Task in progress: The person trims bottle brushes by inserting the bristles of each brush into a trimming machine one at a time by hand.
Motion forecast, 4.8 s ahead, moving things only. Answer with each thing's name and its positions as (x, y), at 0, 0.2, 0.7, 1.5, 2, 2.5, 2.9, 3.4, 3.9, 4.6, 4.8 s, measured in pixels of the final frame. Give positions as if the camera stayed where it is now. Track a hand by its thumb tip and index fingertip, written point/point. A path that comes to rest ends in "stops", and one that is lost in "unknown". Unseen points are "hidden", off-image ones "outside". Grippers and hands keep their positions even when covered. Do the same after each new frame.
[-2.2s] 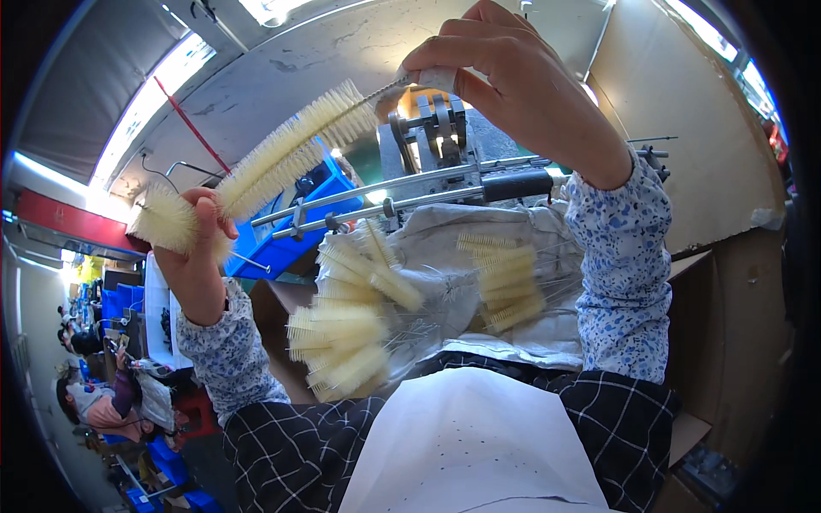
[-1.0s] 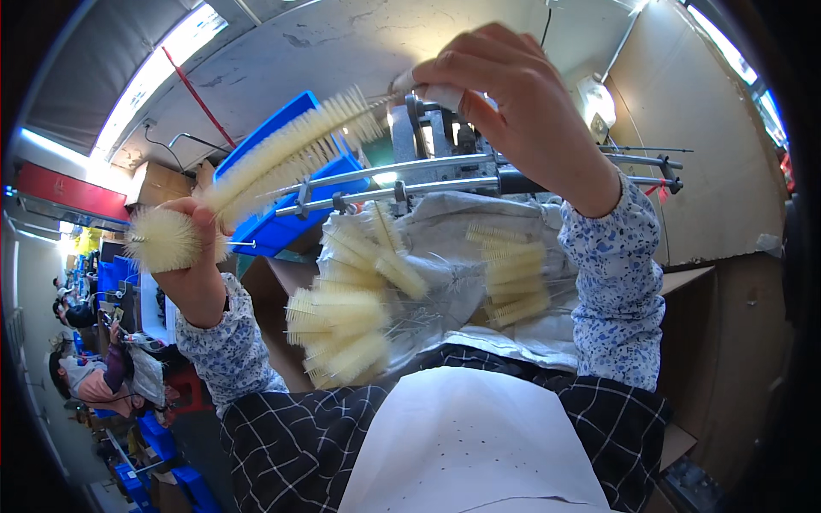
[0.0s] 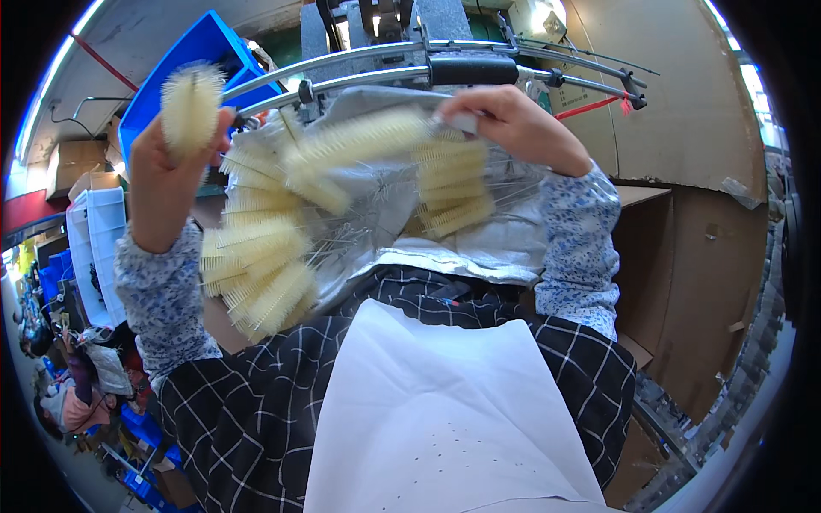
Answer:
cream bottle brush: (191, 109) (184, 146) (200, 246) (210, 249) (173, 269) (152, 302) (147, 291) (120, 313) (124, 275) (103, 204) (120, 184)
cream bottle brush: (363, 139) (450, 165) stops
cream bottle brush: (321, 192) (321, 192) (310, 174) (451, 18) (450, 18) (439, 10) (459, 11) (418, 12) (359, 11) (468, 9) (499, 19)
cream bottle brush: hidden hidden hidden (260, 238) (236, 227) (234, 240) (233, 231) (208, 232) (229, 208) (217, 193) (232, 195)
sliding carriage with black grip: (472, 71) (472, 71) (472, 71) (472, 71) (472, 71) (472, 71) (475, 72) (427, 73) (353, 81) (477, 71) (469, 71)
left hand: (218, 124)/(215, 122) (202, 154)/(199, 149) (217, 250)/(211, 240) (224, 250)/(216, 244) (184, 238)/(178, 234) (176, 248)/(168, 245) (175, 242)/(166, 239) (149, 253)/(141, 246) (156, 222)/(148, 217) (138, 197)/(134, 191) (160, 184)/(158, 177)
right hand: (468, 119)/(446, 114) (494, 175)/(481, 160) (324, 193)/(324, 162) (471, 25)/(457, 11) (472, 24)/(457, 10) (457, 18)/(447, 1) (503, 29)/(512, 11) (467, 26)/(469, 11) (403, 24)/(405, 13) (521, 14)/(521, 6) (558, 43)/(551, 36)

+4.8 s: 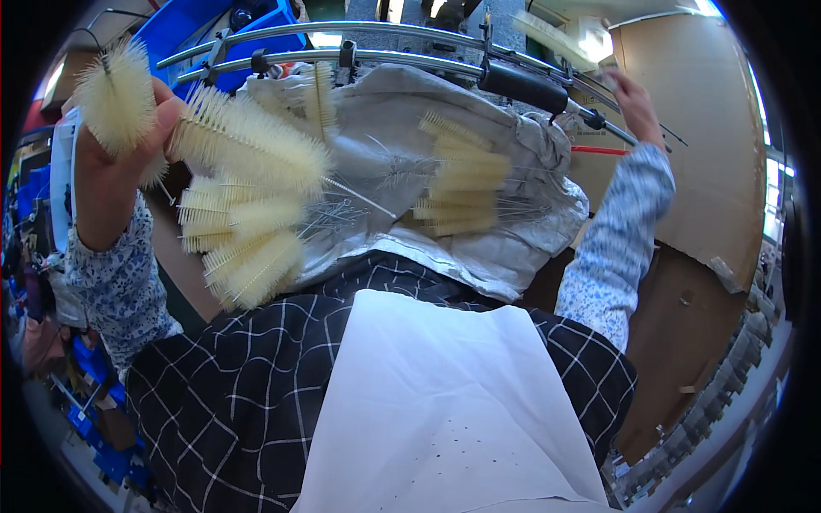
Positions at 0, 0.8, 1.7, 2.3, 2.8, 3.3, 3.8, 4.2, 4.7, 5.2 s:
cream bottle brush: (118, 100) (198, 196) (103, 225) (68, 221) (79, 205) (73, 201) (87, 116) (286, 29) (217, 84) (214, 85)
cream bottle brush: (554, 41) (461, 218) stops
cream bottle brush: (250, 144) (513, 24) (508, 14) (488, 8) outside (474, 3) (531, 24) (481, 183) stops
cream bottle brush: hidden (253, 217) (206, 184) (186, 159) (202, 153) (193, 156) (226, 133) (381, 103) (508, 24) (500, 18)
sliding carriage with black grip: (523, 87) (523, 87) (523, 87) (490, 73) (424, 55) (473, 69) (521, 82) stops
left hand: (166, 109)/(166, 101) (204, 238)/(211, 210) (138, 186)/(136, 175) (102, 167)/(104, 157) (111, 160)/(114, 148) (113, 159)/(113, 148) (135, 116)/(132, 105) (310, 67)/(320, 23) (218, 99)/(221, 82) (226, 101)/(223, 104)
right hand: (606, 84)/(600, 75) (535, 40)/(527, 22) (532, 30)/(538, 8) (533, 42)/(537, 26) (476, 19)/(480, 5) (515, 32)/(518, 19) (590, 58)/(586, 50) (498, 127)/(466, 98) (533, 43)/(530, 28) (525, 32)/(518, 16)

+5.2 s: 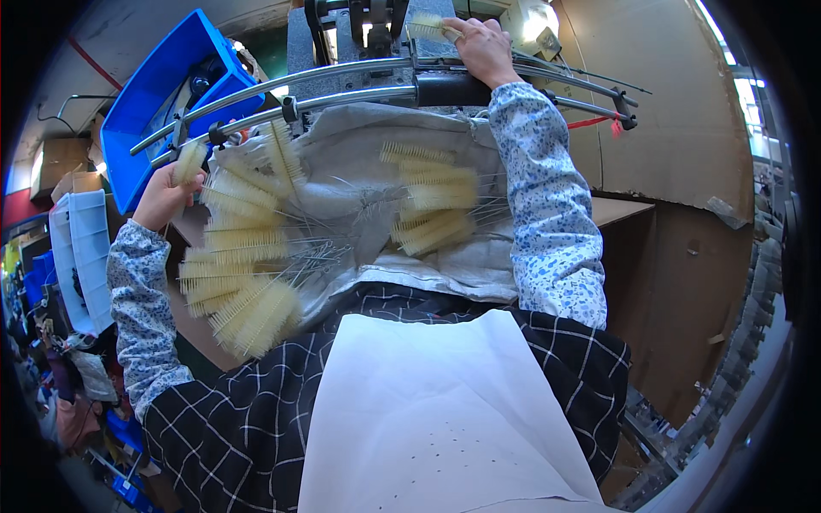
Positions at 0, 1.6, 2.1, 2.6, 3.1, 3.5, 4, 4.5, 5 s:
cream bottle brush: (189, 163) (100, 189) (81, 188) (186, 84) (273, 149) (270, 163) (224, 160) (198, 153) (212, 148)
cream bottle brush: (432, 28) (345, 22) (443, 23) (462, 74) (413, 168) stops
cream bottle brush: (241, 196) (196, 181) (188, 181) (298, 145) (434, 37) (428, 28) (431, 22) (427, 21) (355, 17)
sliding carriage with black grip: (453, 88) (341, 94) (454, 86) (453, 88) (453, 88) (453, 88) (453, 88) (439, 89) (357, 91)
left hand: (202, 175)/(201, 177) (129, 179)/(129, 177) (115, 181)/(114, 173) (220, 107)/(226, 103) (265, 161)/(279, 132) (248, 164)/(255, 149) (207, 178)/(209, 158) (210, 168)/(212, 165) (220, 169)/(220, 157)
right hand: (456, 35)/(445, 22) (405, 37)/(402, 24) (487, 38)/(487, 26) (550, 73)/(541, 62) (455, 58)/(446, 40) (449, 35)/(441, 24) (452, 29)/(451, 8) (476, 41)/(479, 23) (407, 35)/(407, 23)

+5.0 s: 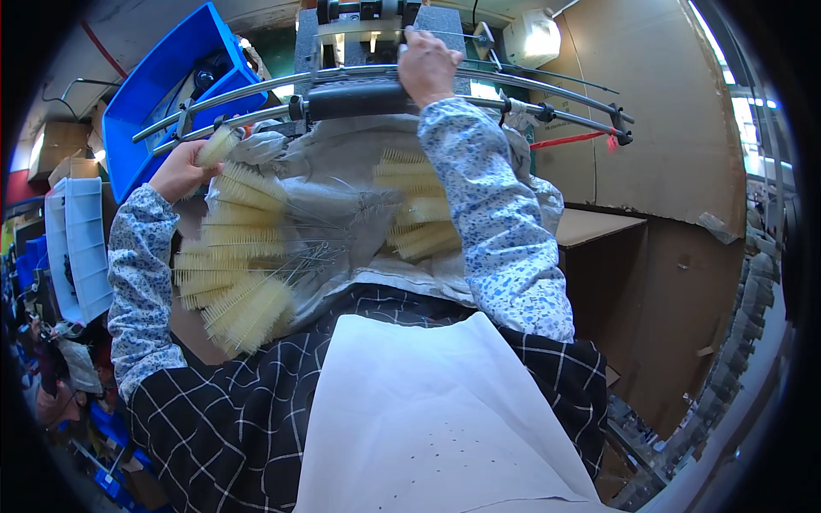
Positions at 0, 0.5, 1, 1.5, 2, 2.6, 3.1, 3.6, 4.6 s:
cream bottle brush: (218, 146) (208, 154) (109, 126) (261, 119) (215, 156) (208, 142) (112, 130) (99, 123) (79, 151)
cream bottle brush: (362, 27) (418, 33) (485, 42) (458, 96) (422, 170) stops
cream bottle brush: (251, 183) (251, 183) (203, 144) (337, 147) (434, 41) (440, 35) (426, 35) (356, 31) (469, 46)
cream bottle brush: hidden hidden hidden hidden (251, 188) (251, 188) (194, 145) (190, 136) (181, 161)
sliding carriage with black grip: (359, 100) (423, 99) (455, 102) (455, 102) (455, 102) (455, 102) (431, 100) (348, 102) (455, 103)
left hand: (224, 166)/(224, 155) (222, 170)/(223, 161) (140, 133)/(142, 119) (277, 127)/(273, 112) (220, 169)/(217, 154) (217, 157)/(218, 146) (142, 133)/(140, 127) (132, 122)/(127, 116) (117, 144)/(110, 139)
right hand: (410, 48)/(411, 36) (469, 53)/(468, 40) (536, 66)/(530, 58) (377, 157)/(353, 146) (455, 49)/(447, 38) (462, 45)/(463, 24) (472, 57)/(474, 41) (405, 50)/(405, 36) (525, 64)/(522, 57)

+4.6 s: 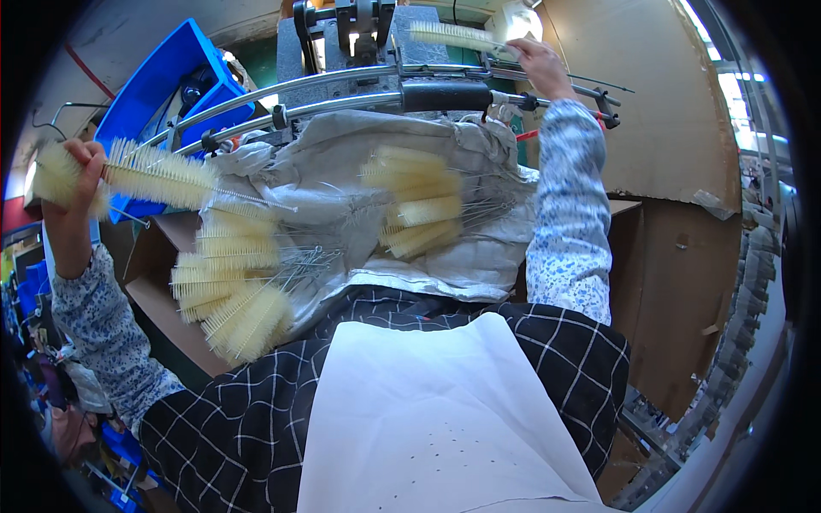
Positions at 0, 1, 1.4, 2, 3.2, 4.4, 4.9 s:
cream bottle brush: (58, 176) (204, 180) (202, 189) (195, 188) (131, 169) (143, 189) (166, 281)
cream bottle brush: (452, 36) (426, 170) (426, 170) (426, 170) (426, 170) hidden hidden
cream bottle brush: (160, 176) (426, 37) (420, 33) (426, 29) (393, 28) hidden (424, 214)
cream bottle brush: hidden (239, 222) (239, 222) (239, 222) (198, 182) (264, 212) (432, 38)
sliding carriage with black grip: (446, 97) (446, 97) (446, 97) (442, 94) (400, 95) (443, 93) (443, 93)
left hand: (94, 165)/(87, 161) (208, 197)/(204, 194) (210, 206)/(206, 206) (204, 207)/(199, 211) (149, 173)/(147, 165) (196, 186)/(192, 170) (180, 289)/(183, 287)
right hand: (511, 51)/(507, 43) (456, 48)/(445, 36) (448, 42)/(435, 28) (476, 50)/(483, 31) (441, 48)/(441, 33) (298, 259)/(258, 236) (460, 50)/(448, 37)

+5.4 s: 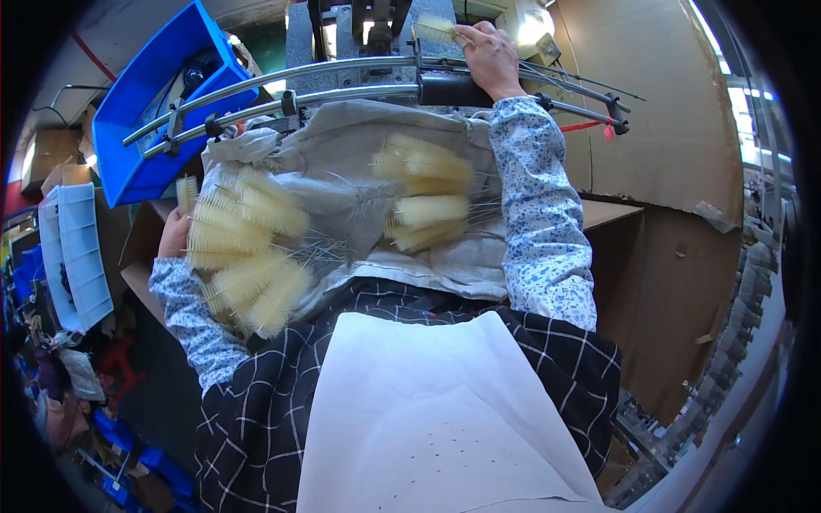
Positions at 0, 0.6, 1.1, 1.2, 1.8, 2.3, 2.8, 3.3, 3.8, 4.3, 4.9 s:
cream bottle brush: (186, 195) (130, 272) (236, 348) (257, 361) (251, 335) (175, 359) (75, 308) (167, 275) (219, 309) (208, 290) (162, 323)
cream bottle brush: (440, 29) (429, 26) (451, 25) (449, 25) (365, 15) (414, 21) (484, 36) (461, 98) (427, 191) stops
cream bottle brush: (281, 300) (281, 300) (281, 300) (281, 300) (282, 298) (254, 291) (216, 264) (315, 222) (442, 30) (442, 29) (450, 26)
cream bottle brush: hidden hidden hidden hidden hidden hidden hidden hidden (257, 277) (257, 277) (226, 270)
sliding carriage with black grip: (455, 88) (455, 88) (455, 88) (461, 91) (368, 89) (419, 90) (462, 92) stops
left hand: (195, 208)/(201, 205) (153, 279)/(154, 275) (262, 357)/(247, 338) (276, 365)/(254, 345) (262, 339)/(251, 324) (199, 319)/(188, 318) (121, 281)/(115, 271) (238, 236)/(225, 231) (228, 313)/(219, 295) (220, 294)/(206, 284) (175, 296)/(167, 292)
right hand: (465, 39)/(456, 28) (449, 33)/(443, 23) (490, 47)/(501, 27) (489, 46)/(496, 29) (418, 39)/(417, 25) (460, 44)/(460, 29) (528, 48)/(523, 43) (384, 224)/(347, 202) (465, 43)/(458, 27) (458, 40)/(454, 26) (470, 34)/(473, 11)

